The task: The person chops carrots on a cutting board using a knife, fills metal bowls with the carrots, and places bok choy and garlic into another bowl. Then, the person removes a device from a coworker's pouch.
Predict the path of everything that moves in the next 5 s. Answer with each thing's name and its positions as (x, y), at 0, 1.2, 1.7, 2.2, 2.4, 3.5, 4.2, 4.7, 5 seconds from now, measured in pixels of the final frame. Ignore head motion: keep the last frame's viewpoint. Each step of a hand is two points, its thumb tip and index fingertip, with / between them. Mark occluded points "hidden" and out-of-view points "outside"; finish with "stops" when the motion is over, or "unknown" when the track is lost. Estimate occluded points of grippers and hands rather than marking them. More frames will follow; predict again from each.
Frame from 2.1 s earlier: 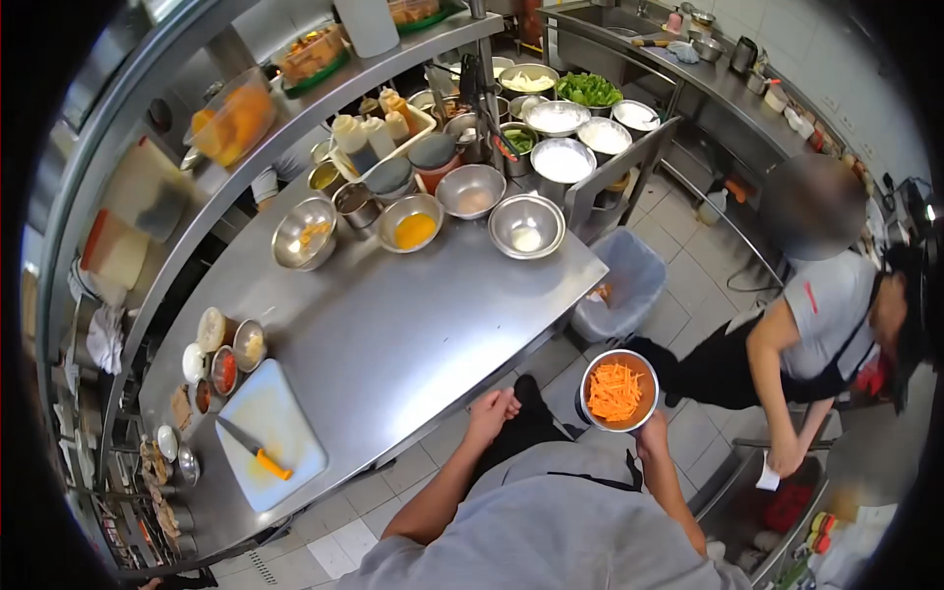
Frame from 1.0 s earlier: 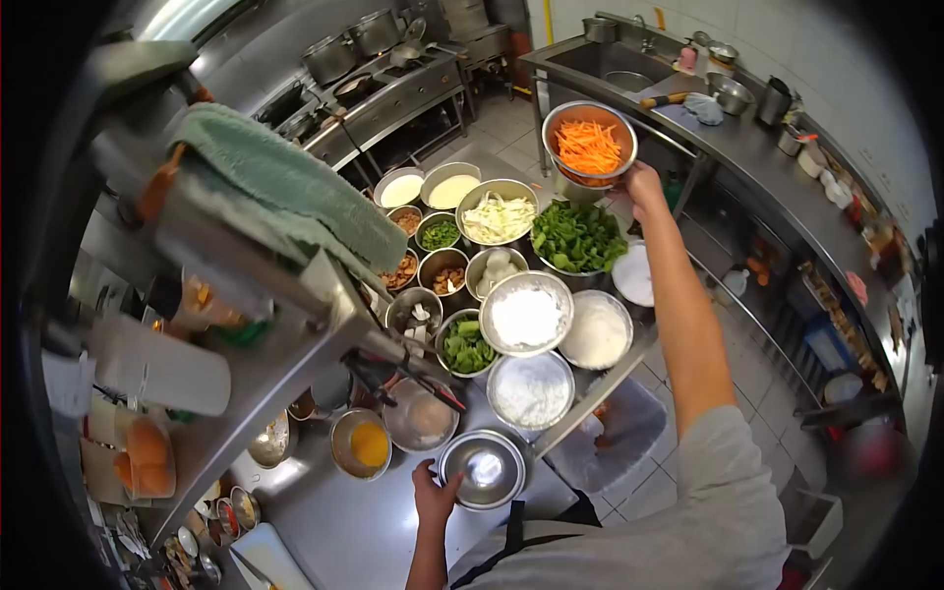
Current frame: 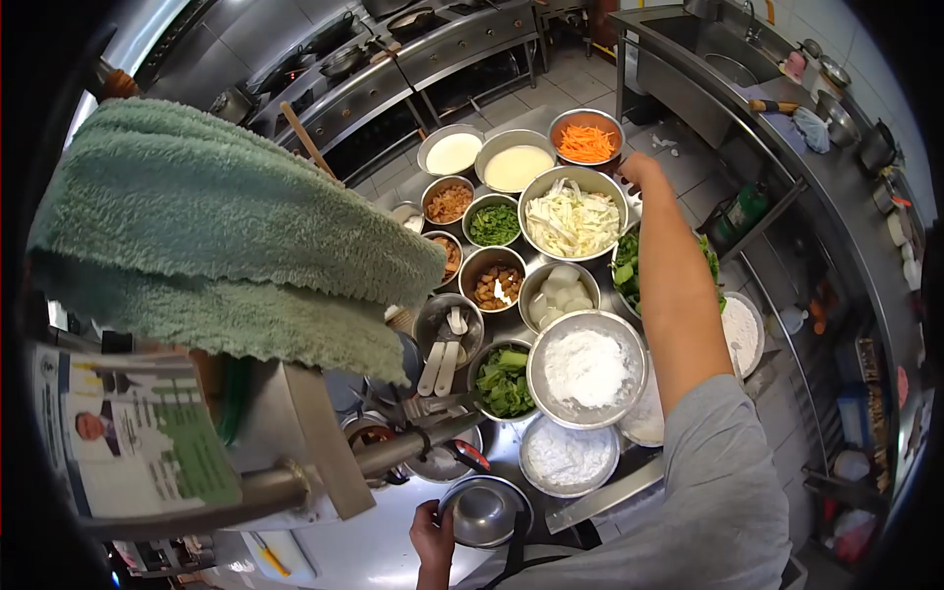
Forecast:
small steel bowl: (484, 512) (481, 543) (482, 544) (477, 547) (481, 547) (465, 558) (426, 558) (392, 531) (390, 531)
bok choy with a long stalk: hidden hidden (701, 279) (704, 360) hidden hidden hidden hidden hidden
leafy bok choy: hidden hidden hidden hidden hidden hidden (693, 297) (669, 400) (633, 524)
left hand: (448, 509)/(440, 508) (447, 522)/(440, 515) (451, 530)/(442, 525) (441, 540)/(436, 535) (443, 540)/(438, 536) (432, 555)/(425, 552) (398, 559)/(390, 558) (377, 542)/(375, 543) (358, 558)/(342, 553)
right hand: (623, 170)/(622, 173) (655, 322)/(669, 312) (712, 267)/(709, 271) (685, 475)/(681, 463) (674, 337)/(669, 330) (635, 300)/(643, 307) (682, 309)/(682, 306) (653, 410)/(653, 394) (623, 541)/(622, 497)

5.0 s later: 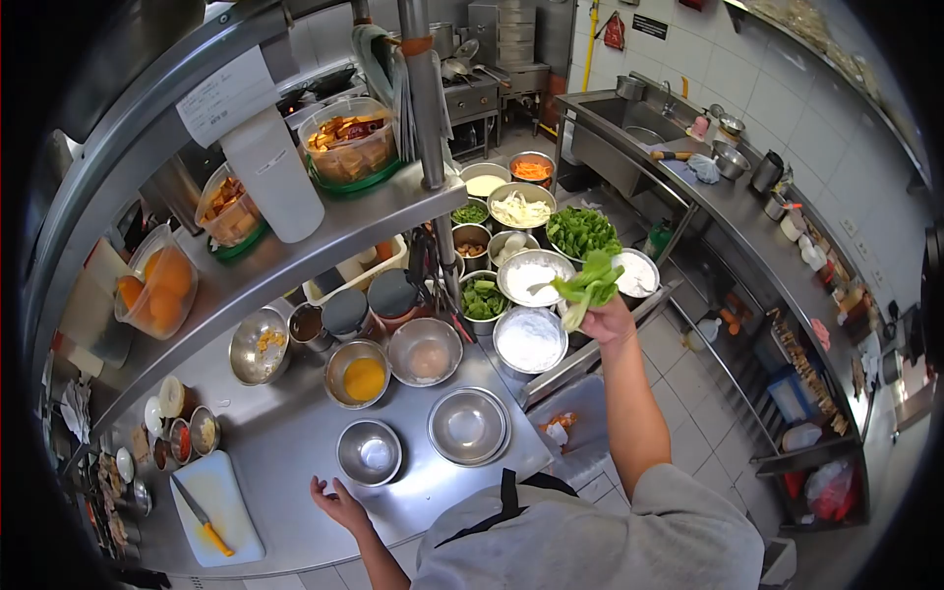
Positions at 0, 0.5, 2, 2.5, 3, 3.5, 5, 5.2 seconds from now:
small steel bowl: (369, 453) (369, 453) (369, 453) (369, 453) (369, 453) (369, 453) (364, 460) (343, 483)
leafy bok choy: (587, 288) (590, 391) hidden hidden hidden hidden hidden hidden
bok choy with a thick white base: hidden hidden hidden (586, 234) (592, 232) (501, 368) (358, 469) (340, 493)
left hand: (333, 482)/(316, 478) (542, 443)/(546, 417) (548, 406)/(550, 379) (525, 397)/(525, 381) (534, 346)/(535, 336) (481, 382)/(460, 355) (358, 484)/(358, 487) (343, 505)/(346, 510)
right hand: (585, 298)/(575, 272) (583, 410)/(580, 385) (607, 258)/(606, 251) (597, 236)/(598, 235) (611, 239)/(611, 235) (516, 401)/(505, 332) (511, 247)/(514, 241) (498, 243)/(504, 233)

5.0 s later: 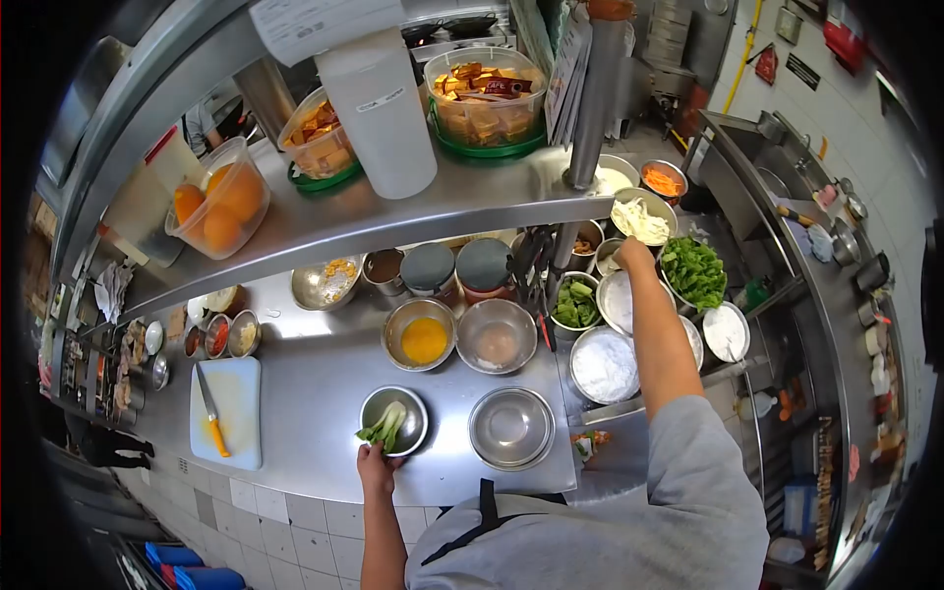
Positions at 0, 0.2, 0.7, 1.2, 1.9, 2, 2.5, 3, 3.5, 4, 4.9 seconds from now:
small steel bowl: (394, 420) (364, 435) (320, 413) stops
bok choy with a thick white base: (385, 426) (358, 443) (324, 422) stops
white garlic piece: hidden hidden hidden (511, 393) (280, 560) (272, 559) (215, 468) (205, 427) (203, 423) (206, 415) (206, 415)
knife with an orange handle: (211, 413) (211, 413) (211, 413) (211, 413) (211, 413) (211, 413) (215, 415) (219, 450) (203, 456) (210, 454) (257, 479)
left hand: (379, 442)/(377, 445) (356, 457)/(357, 462) (346, 459)/(347, 453) (370, 517)/(358, 493) (267, 567)/(265, 558) (256, 566)/(254, 556) (199, 475)/(194, 470) (183, 433)/(182, 428) (183, 431)/(182, 427) (182, 432)/(181, 429) (176, 366)/(176, 362)
right hand: (621, 259)/(626, 253) (609, 250)/(618, 240) (613, 229)/(617, 231) (484, 447)/(478, 426) (241, 521)/(243, 505) (224, 495)/(223, 473) (213, 445)/(214, 422) (226, 489)/(228, 474) (207, 493)/(210, 481) (214, 491)/(218, 481) (256, 526)/(262, 522)

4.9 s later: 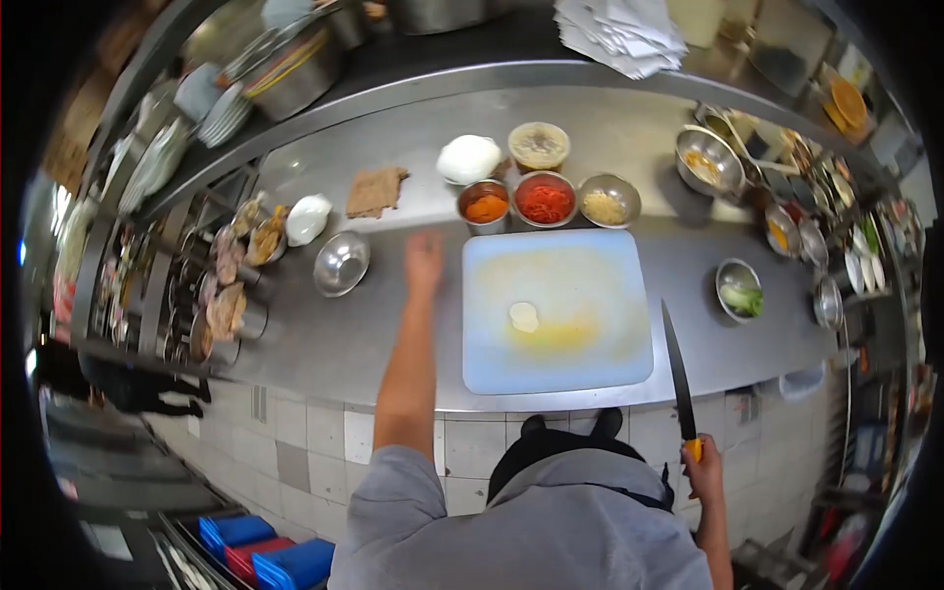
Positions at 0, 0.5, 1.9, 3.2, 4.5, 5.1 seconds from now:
small steel bowl: (739, 291) (739, 291) (739, 291) (739, 291) (761, 383) (621, 413)
bok choy with a thick white base: (742, 298) (742, 298) (742, 298) (742, 298) (767, 384) (632, 405)
white garlic piece: (524, 316) (524, 316) (524, 316) (524, 316) hidden (559, 401)
knife with an orange handle: (680, 383) (685, 422) (628, 419) (677, 321) (663, 330) (663, 330)
brown cloth: (376, 192) (376, 189) (676, 440) (640, 441) (711, 319) (711, 319)
left hand: (438, 240)/(430, 236) (391, 203)/(389, 202) (652, 440)/(667, 423) (642, 453)/(640, 444) (554, 323)/(544, 310) (577, 409)/(575, 400)
right hand: (682, 451)/(693, 440) (672, 493)/(688, 487) (696, 458)/(696, 395) (685, 351)/(684, 336) (761, 420)/(769, 412) (651, 441)/(652, 428)

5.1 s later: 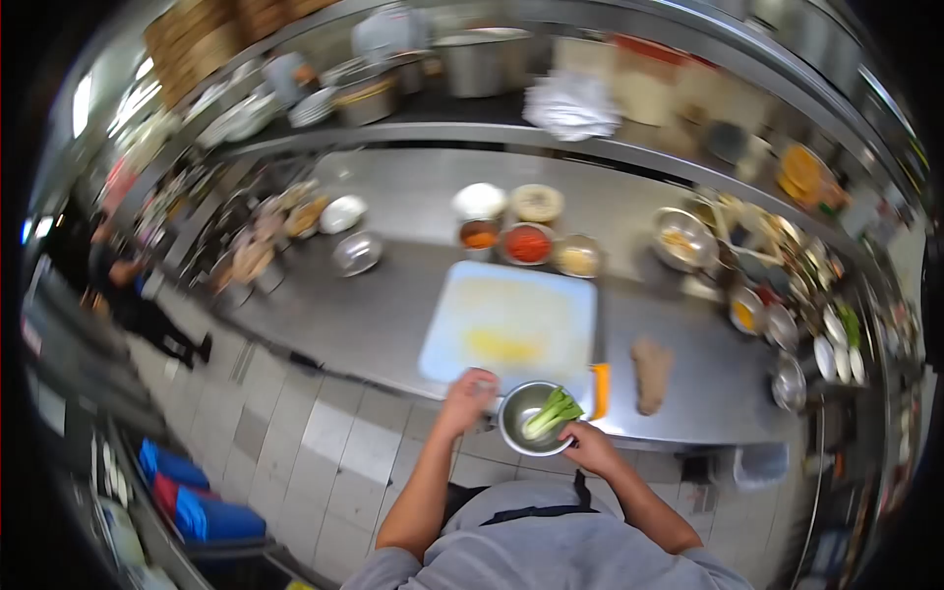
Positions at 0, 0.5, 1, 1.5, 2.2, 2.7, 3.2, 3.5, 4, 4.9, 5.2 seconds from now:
small steel bowl: (538, 419) (329, 438) (237, 466) (182, 446) (142, 389) (157, 345) (165, 321) (164, 324) (167, 326) (169, 329) (173, 338)
bok choy with a thick white base: (550, 414) (330, 424) (233, 461) (178, 444) (139, 385) (157, 339) (166, 316) (165, 318) (168, 320) (169, 324) (171, 337)
white garlic piece: (484, 386) (339, 450) (249, 460) (191, 440) (148, 387) (163, 346) (168, 326) (167, 330) (170, 332) (171, 337) (175, 348)
shallow steel bowl of mushrooms: hidden hidden hidden (124, 261) (148, 247) (146, 245) (142, 240) (146, 244) stops
left hand: (494, 392)/(494, 383) (300, 445)/(298, 442) (242, 487)/(243, 490) (190, 464)/(188, 467) (142, 404)/(141, 406) (153, 354)/(151, 355) (157, 324)/(156, 324) (157, 325)/(155, 325) (160, 326)/(158, 326) stops
right hand: (560, 451)/(563, 438) (362, 452)/(357, 442) (250, 405)/(240, 397) (142, 302)/(140, 297) (143, 264)/(143, 257) (139, 261)/(141, 256) (132, 257)/(131, 255) (134, 261)/(134, 258) (165, 246)/(170, 243) (139, 256)/(140, 252) (154, 325)/(154, 325)

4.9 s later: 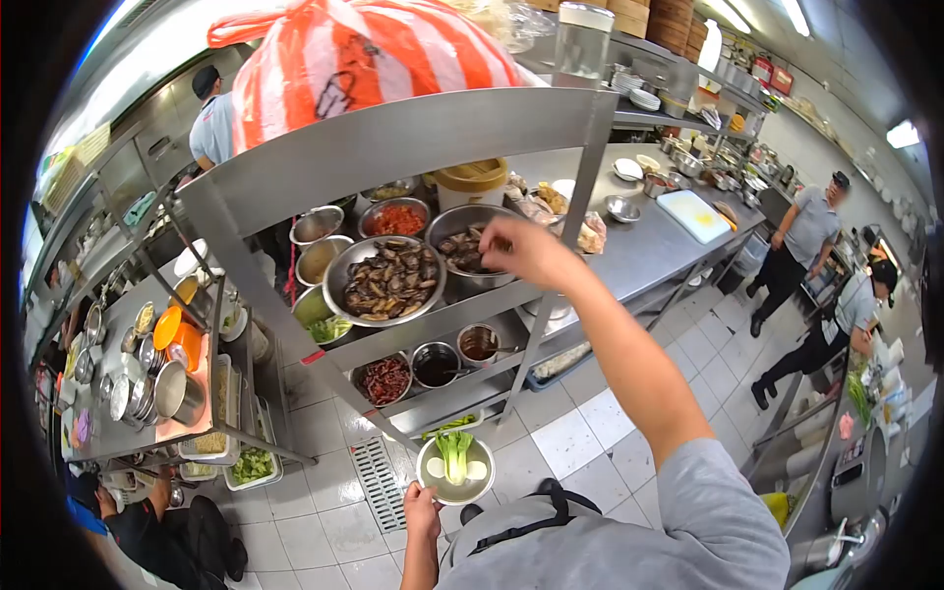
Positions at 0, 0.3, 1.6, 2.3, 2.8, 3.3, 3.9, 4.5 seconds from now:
small steel bowl: (456, 468) (502, 455) (627, 251) stops
bok choy with a thick white base: (454, 454) (506, 452) (624, 244) stops
white garlic piece: (476, 471) (521, 460) (628, 249) stops
left hand: (433, 486)/(428, 492) (481, 464)/(478, 469) (634, 274)/(629, 272) (677, 276)/(675, 277) (704, 246)/(701, 247) (692, 230)/(690, 232) (688, 223)/(685, 224) (694, 216)/(692, 218)
right hand: (490, 267)/(489, 256) (520, 442)/(515, 442) (715, 406)/(715, 405) (716, 386)/(720, 384) (744, 329)/(747, 327) (738, 233)/(739, 230) (724, 207)/(723, 200) (732, 207)/(730, 207)

